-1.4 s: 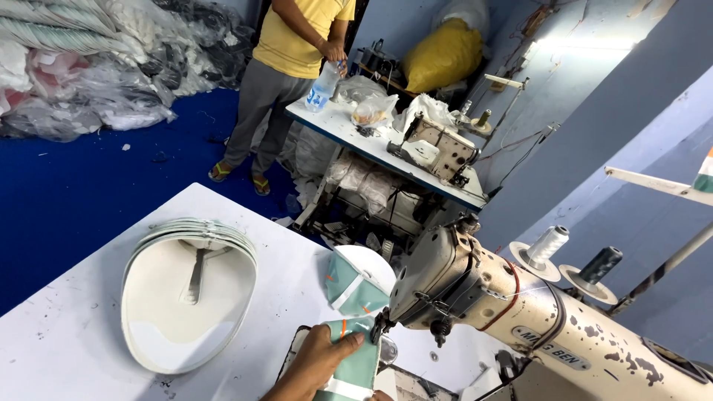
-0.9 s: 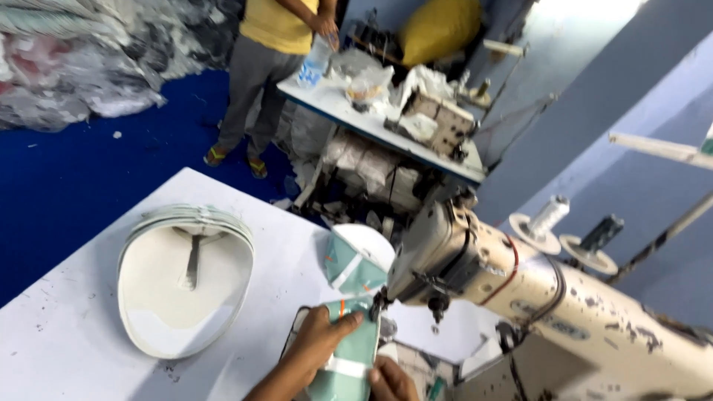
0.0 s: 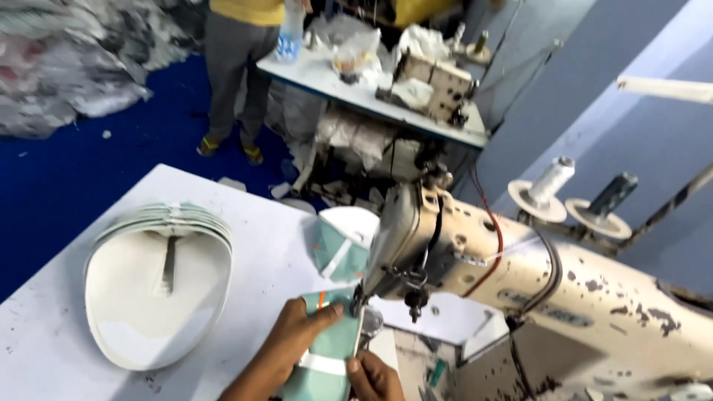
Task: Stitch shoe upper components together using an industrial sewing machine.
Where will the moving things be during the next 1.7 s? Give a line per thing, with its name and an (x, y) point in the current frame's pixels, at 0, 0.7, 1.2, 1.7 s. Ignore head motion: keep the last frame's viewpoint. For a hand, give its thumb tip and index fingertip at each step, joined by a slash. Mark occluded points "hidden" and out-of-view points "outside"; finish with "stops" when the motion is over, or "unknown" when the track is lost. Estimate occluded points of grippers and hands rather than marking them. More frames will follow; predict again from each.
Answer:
left hand: (340, 309)/(345, 311) (337, 306)/(341, 313) (327, 390)/(336, 353) (332, 392)/(333, 356)

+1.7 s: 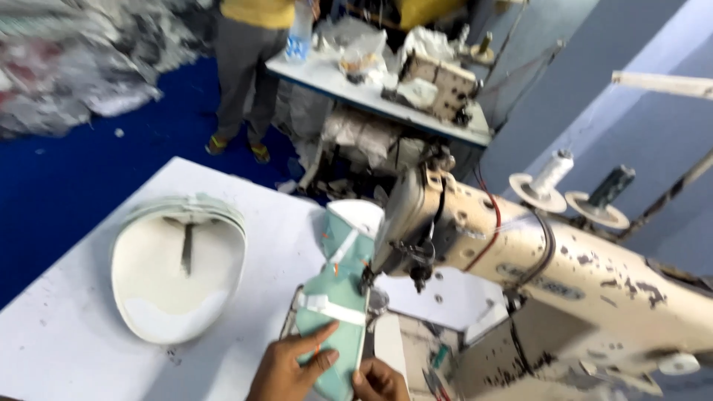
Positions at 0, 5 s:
mint green shoe upper with white strap: (332, 323) (338, 276)
left hand: (335, 355)/(336, 324) (388, 374)/(392, 366)
right hand: (355, 373)/(354, 380) (426, 350)/(427, 338)

